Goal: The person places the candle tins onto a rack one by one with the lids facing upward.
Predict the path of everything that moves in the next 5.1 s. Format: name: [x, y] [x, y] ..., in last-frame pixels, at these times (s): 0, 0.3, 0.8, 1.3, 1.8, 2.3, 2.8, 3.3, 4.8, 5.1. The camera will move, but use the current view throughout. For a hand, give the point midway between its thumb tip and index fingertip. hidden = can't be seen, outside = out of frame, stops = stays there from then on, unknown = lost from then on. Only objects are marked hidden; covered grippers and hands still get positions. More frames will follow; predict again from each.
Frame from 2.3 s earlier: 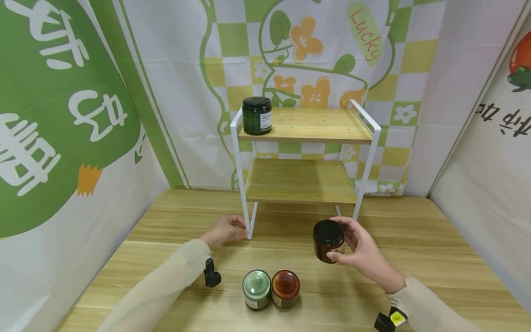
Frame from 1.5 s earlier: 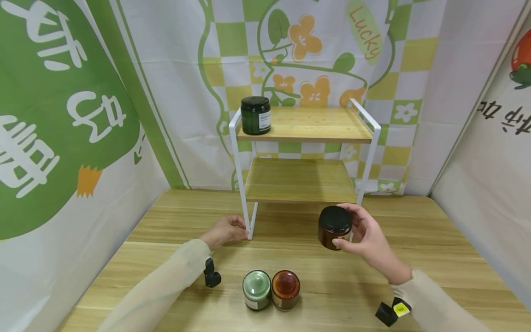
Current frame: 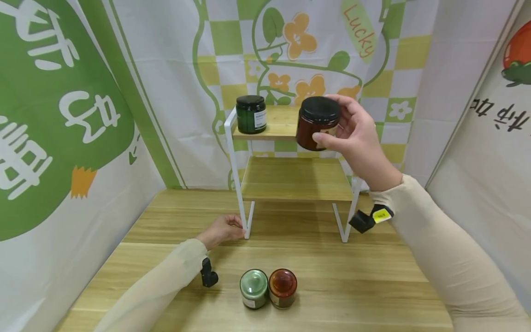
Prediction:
amber candle jar with black lid: [318, 124] [309, 105] [299, 96] [293, 95] [286, 100] [283, 109] [281, 112] stops
right hand: [311, 119] [304, 101] [293, 91] [286, 90] [279, 96] [277, 104] [275, 107] [274, 109] [278, 101] [286, 95]

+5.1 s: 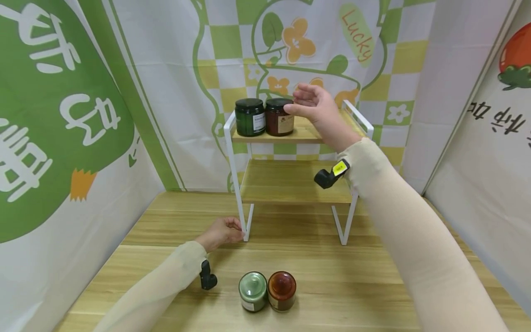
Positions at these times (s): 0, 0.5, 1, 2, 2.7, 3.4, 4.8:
right hand: [285, 98] [310, 99] [307, 146] [290, 219] [284, 251] [279, 272] [274, 286]

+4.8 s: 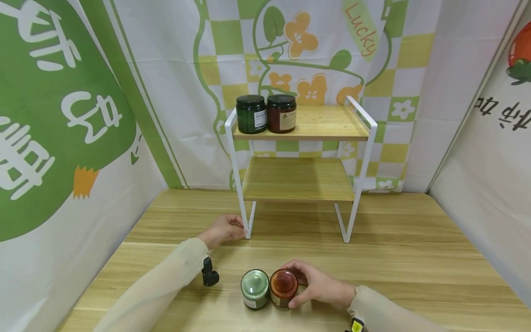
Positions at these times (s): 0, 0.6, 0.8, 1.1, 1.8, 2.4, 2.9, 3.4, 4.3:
amber candle jar with silver lid: [284, 289] [283, 288] [283, 288] [284, 288] [288, 276] [300, 235] [307, 230] [308, 230] [312, 219]
right hand: [276, 283] [276, 286] [275, 287] [275, 286] [279, 273] [290, 231] [295, 223] [297, 224] [304, 213]

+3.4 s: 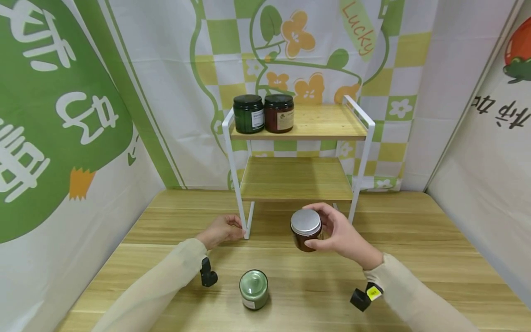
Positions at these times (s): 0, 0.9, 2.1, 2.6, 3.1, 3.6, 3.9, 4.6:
amber candle jar with silver lid: [306, 231] [310, 219] [323, 166] [323, 134] [325, 99] [321, 98] [317, 102] [312, 109]
right hand: [296, 224] [302, 213] [314, 160] [314, 126] [317, 93] [312, 91] [309, 95] [304, 101]

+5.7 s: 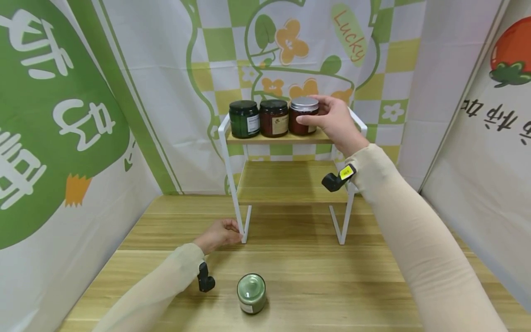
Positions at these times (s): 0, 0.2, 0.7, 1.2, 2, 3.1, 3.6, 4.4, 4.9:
right hand: [294, 109] [294, 109] [294, 110] [294, 111] [305, 100] [287, 155] [265, 209] [256, 263] [252, 277]

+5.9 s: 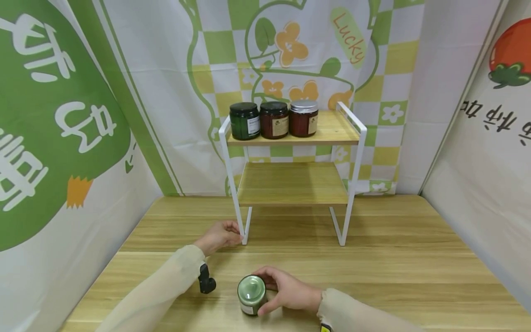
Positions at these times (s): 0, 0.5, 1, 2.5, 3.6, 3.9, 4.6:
green candle jar with black lid: [252, 294] [252, 294] [252, 295] [253, 294] [265, 256] [275, 241] [289, 231]
right hand: [248, 290] [247, 291] [246, 292] [246, 293] [256, 254] [264, 239] [275, 227]

